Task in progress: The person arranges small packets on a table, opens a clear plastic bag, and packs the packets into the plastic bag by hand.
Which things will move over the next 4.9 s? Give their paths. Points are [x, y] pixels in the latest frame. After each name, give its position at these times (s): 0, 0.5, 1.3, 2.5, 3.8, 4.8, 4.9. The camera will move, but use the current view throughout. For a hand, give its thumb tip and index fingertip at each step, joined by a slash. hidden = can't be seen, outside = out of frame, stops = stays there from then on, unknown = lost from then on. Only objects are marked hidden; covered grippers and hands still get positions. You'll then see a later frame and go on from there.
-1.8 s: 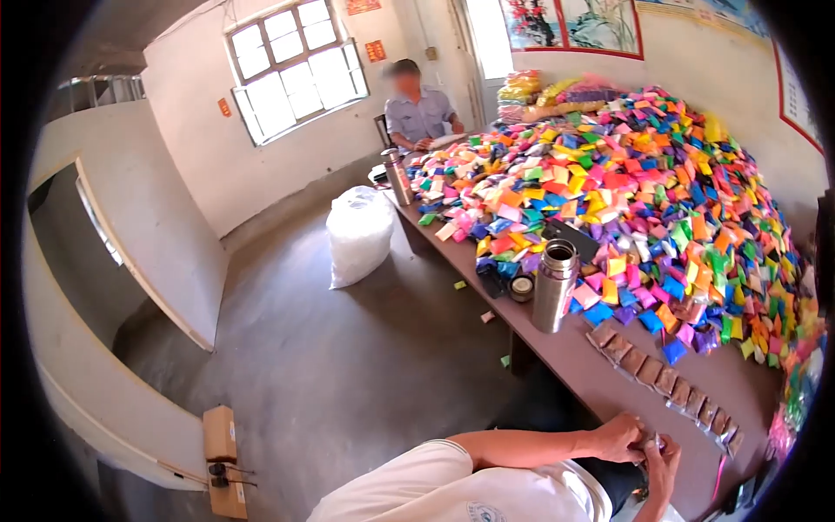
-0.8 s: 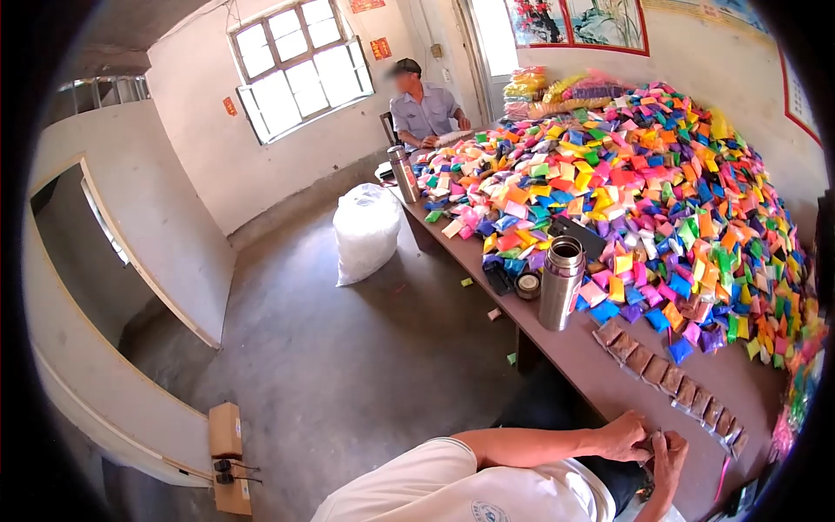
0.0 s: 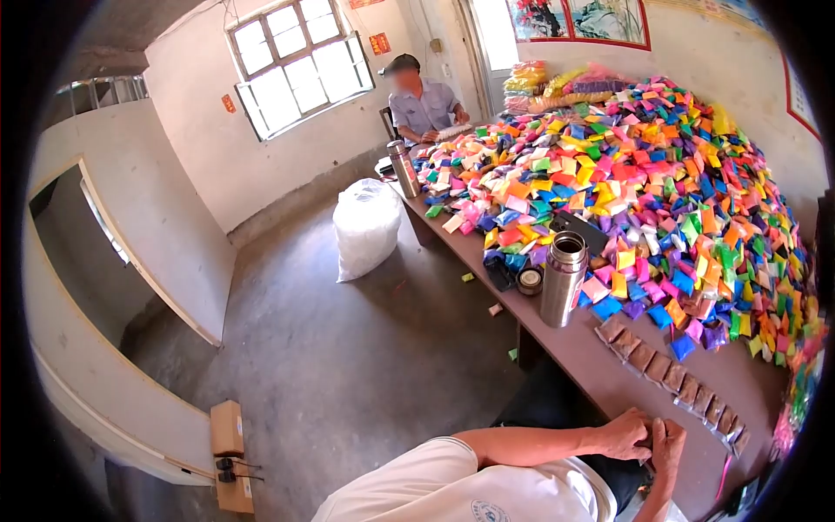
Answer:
small brown packet: [648, 440] [645, 441] [649, 440] [631, 457] [638, 444] [646, 439] [663, 441]
right hand: [658, 421]/[659, 434] [657, 421]/[657, 428] [607, 375]/[629, 346] [665, 397]/[689, 384] [714, 410]/[731, 411] [665, 436]/[670, 432] [687, 429]/[690, 427]

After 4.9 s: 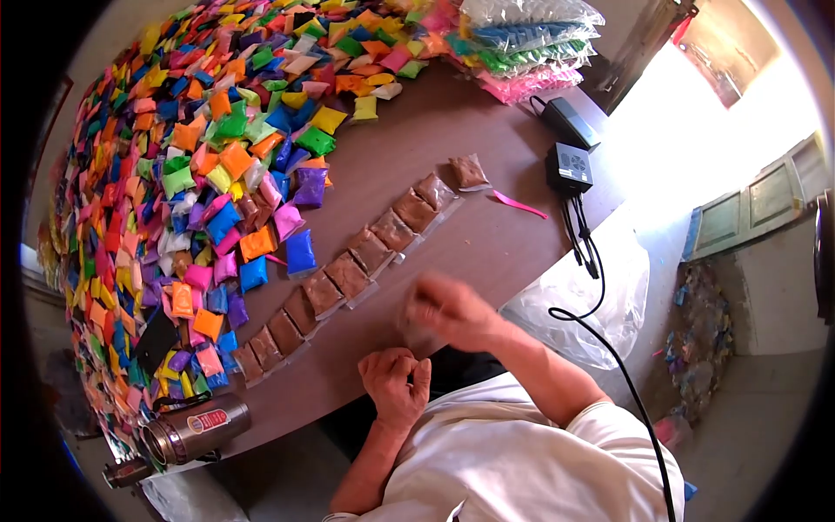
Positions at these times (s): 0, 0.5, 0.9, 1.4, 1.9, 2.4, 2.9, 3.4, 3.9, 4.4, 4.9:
small brown packet: [417, 331] [496, 152] [484, 159] [467, 165] [477, 166] stops
small brown packet: [470, 172] [470, 172] [459, 174] stops
right hand: [413, 306]/[414, 291] [502, 144]/[510, 136] [477, 162]/[492, 144] [462, 167]/[473, 148] [432, 258]/[437, 262] [524, 351]/[537, 359] [577, 320]/[572, 316] [577, 290]/[593, 284] [598, 265]/[611, 261] [602, 257]/[603, 263] [593, 305]/[597, 305]

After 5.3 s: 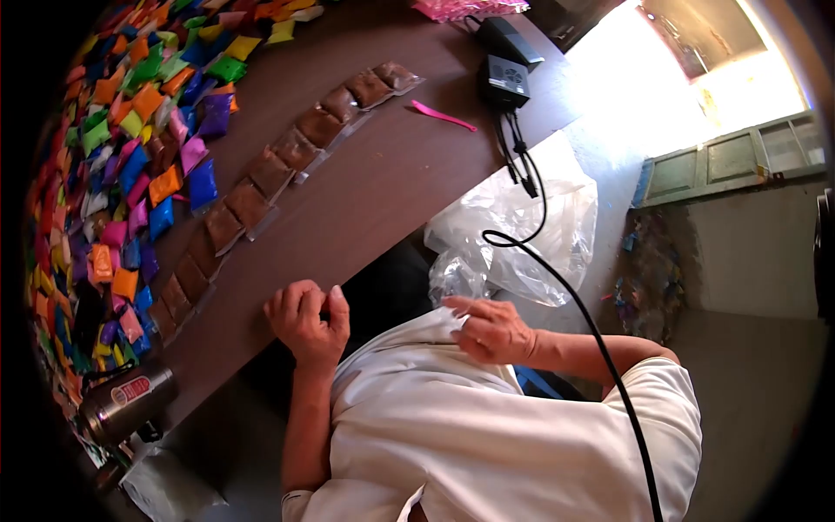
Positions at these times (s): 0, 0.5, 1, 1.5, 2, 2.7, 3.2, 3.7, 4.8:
clear plastic bag: [459, 278] [380, 293] [351, 287] [278, 313] [257, 327] [296, 315] [295, 291] [299, 243] [304, 248]
left hand: [333, 287]/[323, 301] [321, 309]/[320, 314] [284, 312]/[297, 326] [214, 333]/[237, 341] [174, 326]/[199, 342] [198, 307]/[226, 328] [192, 296]/[227, 312] [217, 323]/[257, 305] [241, 299]/[257, 286]
right hand: [459, 337]/[469, 332] [387, 369]/[394, 362] [361, 370]/[370, 363] [303, 276]/[308, 240] [334, 298]/[346, 299] [296, 225]/[304, 202] [309, 214]/[321, 204] [342, 186]/[361, 185] [390, 154]/[364, 171]

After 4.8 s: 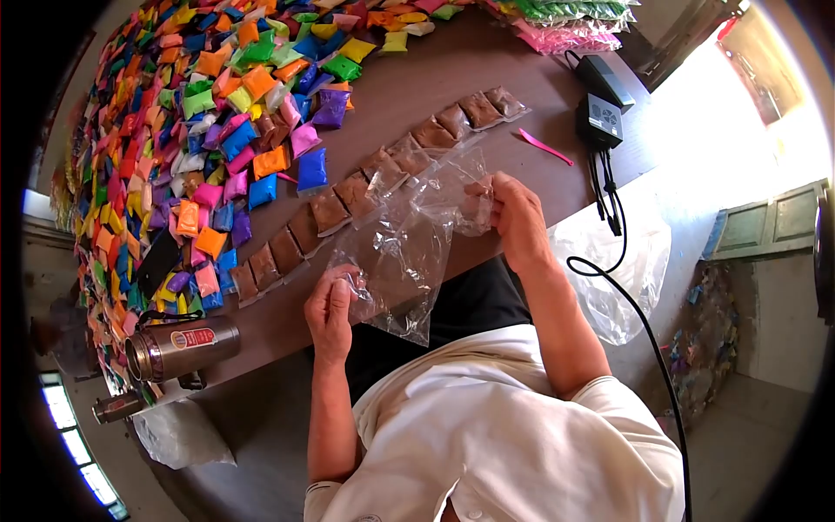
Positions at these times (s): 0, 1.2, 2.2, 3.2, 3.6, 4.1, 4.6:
clear plastic bag: [411, 245] [408, 259] [403, 274] [408, 249] [404, 245] [413, 252] [411, 242]
left hand: [340, 279]/[355, 270] [296, 269]/[314, 288] [288, 273]/[310, 290] [275, 260]/[301, 275] [299, 281]/[318, 281] [315, 277]/[323, 269] [318, 282]/[321, 273]
right hand: [501, 176]/[474, 186] [507, 195]/[514, 190] [434, 323]/[439, 307] [368, 312]/[363, 303] [373, 300]/[354, 293] [363, 309]/[345, 293] [348, 309]/[329, 281]

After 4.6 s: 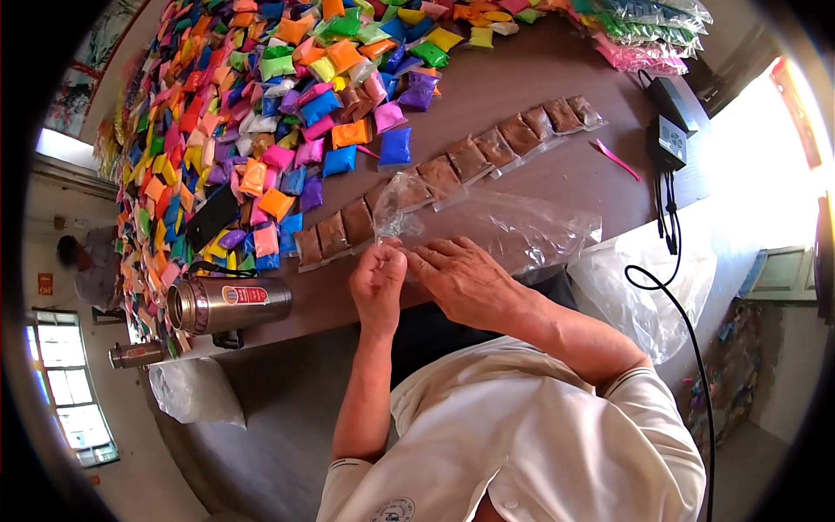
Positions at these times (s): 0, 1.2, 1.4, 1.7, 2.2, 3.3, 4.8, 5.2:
clear plastic bag: [493, 230] [488, 225] [487, 224] [489, 226] [485, 225] [472, 244] [491, 231] [488, 221]
left hand: [394, 256]/[397, 248] [399, 255]/[403, 250] [402, 257]/[405, 253] [403, 257]/[408, 250] [405, 256]/[409, 249] [398, 258]/[406, 254] [411, 262]/[412, 261] [414, 261]/[412, 260]
right hand: [421, 287]/[407, 256] [446, 272]/[445, 259] [431, 285]/[433, 272] [427, 299]/[433, 295] [425, 291]/[430, 292] [491, 261]/[497, 261] [445, 286]/[437, 270] [448, 304]/[443, 283]

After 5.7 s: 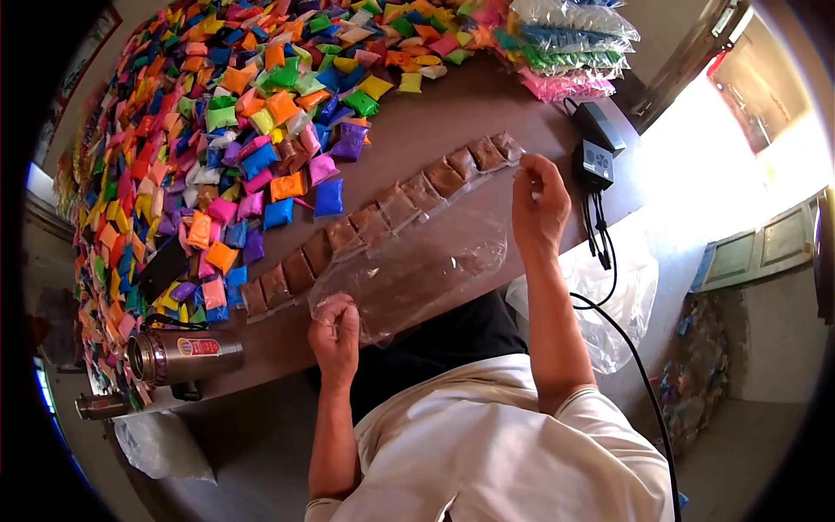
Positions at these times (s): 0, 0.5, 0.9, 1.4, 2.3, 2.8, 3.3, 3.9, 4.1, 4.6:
small brown packet: [509, 147] [505, 145] [513, 136] [480, 140] [423, 267] [371, 300] [360, 309] [359, 319] [363, 321] [368, 317]
small brown packet: [487, 154] [487, 154] [487, 154] [483, 155] [421, 284] [358, 317] [351, 321] [347, 324] [354, 327] [364, 329]
clear plastic bag: [411, 270] [412, 269] [411, 270] [410, 271] [394, 271] [428, 262] [425, 283] [419, 289] [420, 287] [413, 290]
left hand: [352, 310]/[351, 308] [353, 310]/[350, 308] [354, 310]/[351, 309] [354, 309]/[352, 309] [345, 307]/[348, 300] [332, 306]/[343, 303] [334, 306]/[346, 301] [325, 308]/[341, 299] [335, 308]/[342, 299] [342, 308]/[343, 296]
right hand: [520, 176]/[520, 163] [513, 166]/[515, 137] [521, 151]/[520, 134] [496, 167]/[488, 134] [452, 268]/[458, 267] [378, 310]/[395, 300] [363, 317]/[376, 306] [364, 344]/[359, 308] [362, 343]/[357, 308] [395, 388]/[385, 367]

